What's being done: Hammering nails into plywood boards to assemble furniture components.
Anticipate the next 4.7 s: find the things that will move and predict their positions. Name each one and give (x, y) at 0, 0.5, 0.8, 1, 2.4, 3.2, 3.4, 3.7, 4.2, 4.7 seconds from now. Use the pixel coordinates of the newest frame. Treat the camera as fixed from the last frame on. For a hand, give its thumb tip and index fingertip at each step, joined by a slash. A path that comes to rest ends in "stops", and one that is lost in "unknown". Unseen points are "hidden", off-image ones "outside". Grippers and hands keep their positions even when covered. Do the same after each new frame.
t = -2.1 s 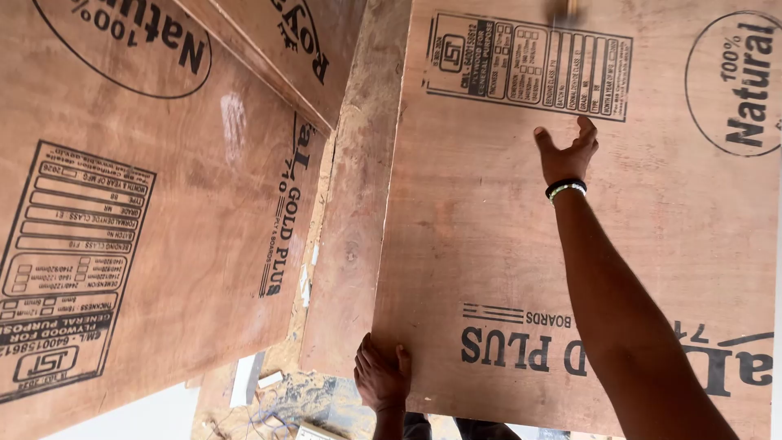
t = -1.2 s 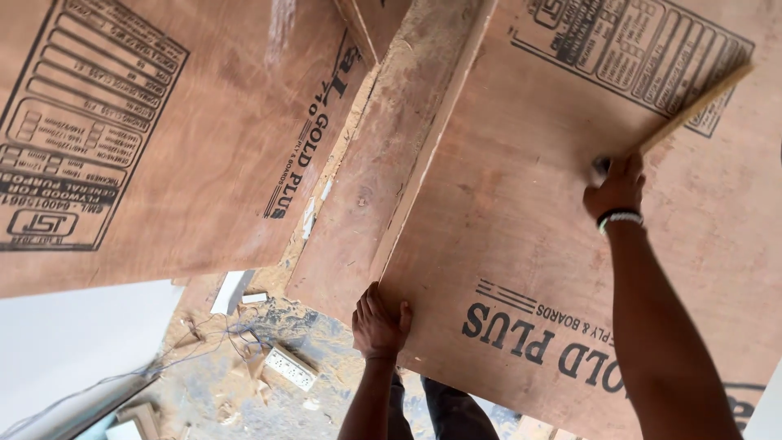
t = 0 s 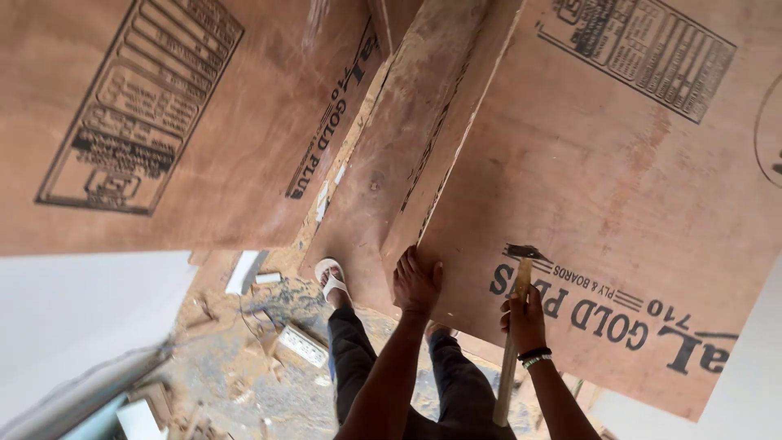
wooden-handled hammer: (517, 318) (459, 353) (486, 363) (475, 377) (580, 432) (606, 360) (639, 387) (649, 376) (585, 417) (539, 344)
left hand: (440, 262)/(410, 245) (385, 311)/(393, 281) (314, 223)/(314, 206) (335, 194)/(336, 178) (605, 278)/(589, 266) (627, 283)/(622, 275) (615, 269)/(608, 261) (608, 278)/(597, 272) (593, 305)/(588, 299) (577, 301)/(572, 294)
right hand: (516, 295)/(516, 294) (466, 323)/(483, 320) (481, 340)/(485, 342) (471, 352)/(473, 352) (592, 424)/(590, 409) (569, 360)/(577, 355) (628, 406)/(639, 386) (614, 395)/(625, 387) (577, 406)/(573, 396) (545, 348)/(545, 342)

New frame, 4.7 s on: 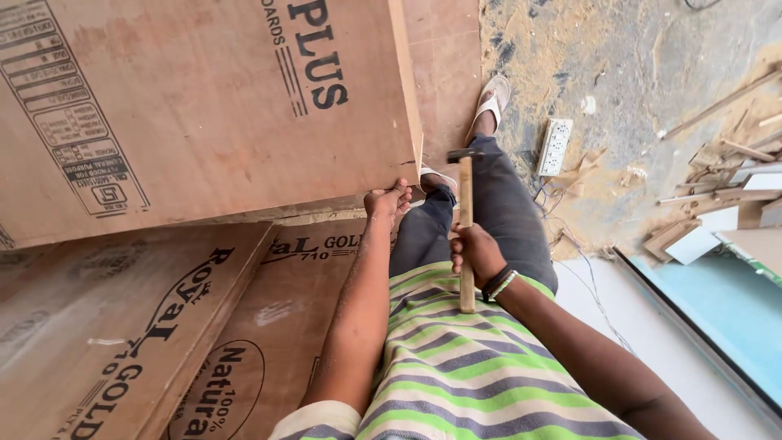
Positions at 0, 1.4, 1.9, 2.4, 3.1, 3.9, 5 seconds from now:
wooden-handled hammer: (466, 220) (545, 237) (501, 296) (390, 281) (330, 175) (341, 133) (238, 170)
left hand: (406, 179)/(406, 185) (384, 249)/(373, 259) (386, 319)/(369, 322) (400, 301)/(401, 302) (412, 298)/(442, 304) (416, 315)/(437, 332) (395, 292)/(416, 295)
right hand: (457, 229)/(452, 231) (543, 242)/(528, 246) (505, 319)/(518, 309) (426, 311)/(433, 294) (354, 186)/(359, 172) (375, 150)/(374, 140) (266, 180)/(255, 162)

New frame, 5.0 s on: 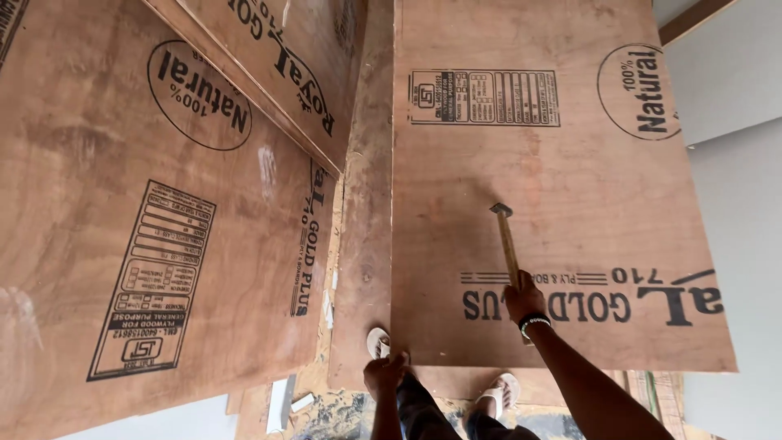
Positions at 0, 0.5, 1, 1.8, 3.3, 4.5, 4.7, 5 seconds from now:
wooden-handled hammer: (512, 263) (510, 244) (506, 241) (509, 253) (500, 254) (480, 270) (477, 273) (461, 336)
steel nail: hidden hidden hidden hidden hidden (354, 346) (368, 340) (381, 329)

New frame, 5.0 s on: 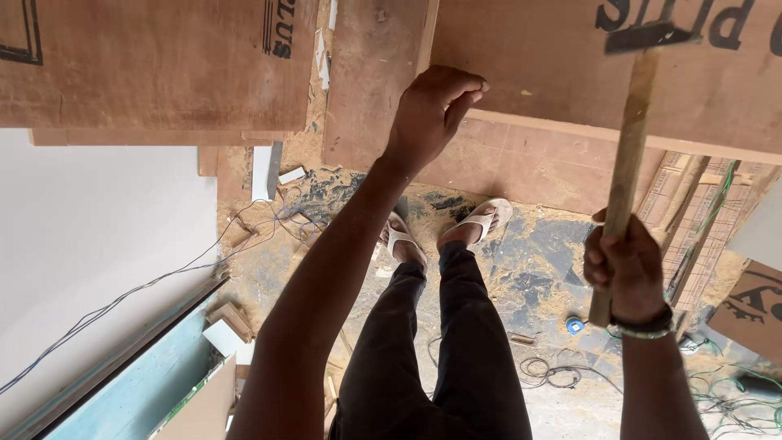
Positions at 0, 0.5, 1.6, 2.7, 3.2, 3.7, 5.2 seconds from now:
wooden-handled hammer: (627, 159) (549, 174) (553, 154) (563, 199) (562, 199) (541, 179) (665, 155)
steel nail: (483, 88) (478, 89) (473, 78) (465, 118) stops
right hand: (619, 224)/(601, 215) (545, 264)/(535, 239) (545, 242)/(551, 215) (559, 271)/(548, 246) (552, 265)/(546, 243) (529, 246)/(529, 232) (559, 246)/(561, 223)

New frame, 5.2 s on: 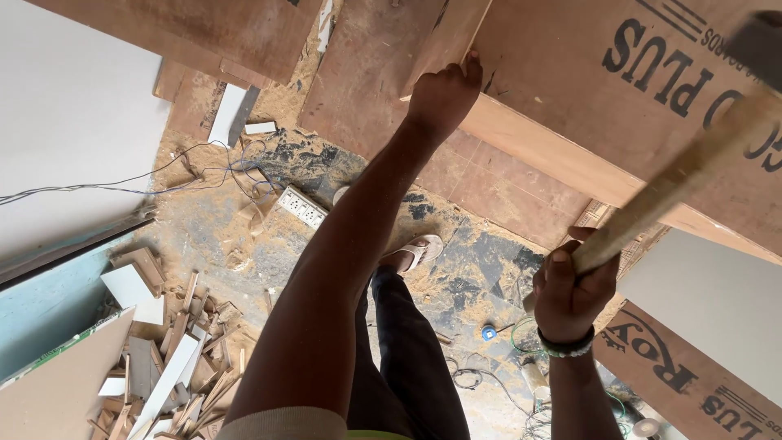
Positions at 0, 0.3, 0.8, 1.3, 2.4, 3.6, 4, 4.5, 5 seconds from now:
wooden-handled hammer: (666, 189) (548, 174) (596, 180) (660, 205) (558, 174) (538, 174) (600, 180) (570, 224) (512, 207)
left hand: (462, 79)/(471, 52) (460, 78)/(467, 53) (459, 80)/(466, 54) (458, 81)/(468, 53) (474, 92)/(464, 61) (475, 100)/(469, 59) (459, 122)/(463, 78) (464, 116)/(459, 97) (333, 118)/(332, 106)
right hand: (548, 250)/(556, 230) (524, 247)/(524, 227) (533, 248)/(539, 227) (540, 243)/(546, 227) (528, 234)/(528, 222) (503, 227)/(506, 215) (542, 232)/(545, 219) (538, 266)/(537, 258) (540, 231)/(544, 210)

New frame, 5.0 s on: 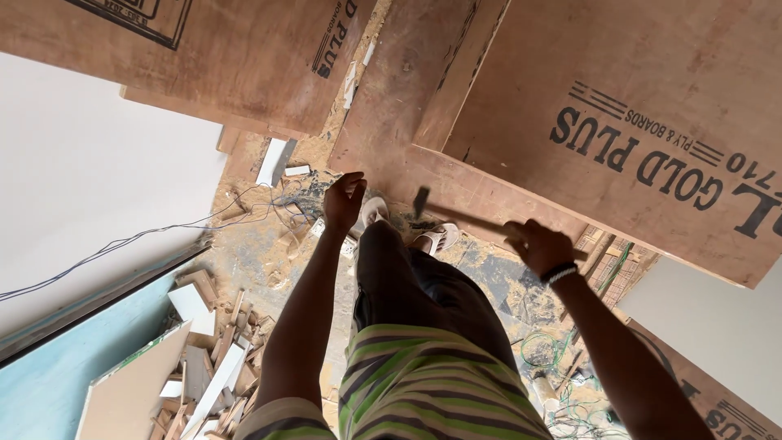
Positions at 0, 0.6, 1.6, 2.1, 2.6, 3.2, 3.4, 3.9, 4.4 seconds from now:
wooden-handled hammer: (489, 226) (480, 226) (634, 65) (622, 69) (626, 49) (560, 78) (520, 63) (500, 60) (499, 62)
left hand: (363, 182)/(361, 174) (453, 132)/(442, 111) outside outside outside outside outside outside outside
right hand: (509, 241)/(511, 226) (495, 258)/(511, 254) (590, 87)/(621, 91) (579, 90)/(607, 92) (587, 81)/(615, 74) (550, 111)/(540, 108) (490, 106)/(495, 95) (471, 103)/(479, 92) (471, 104)/(483, 96)

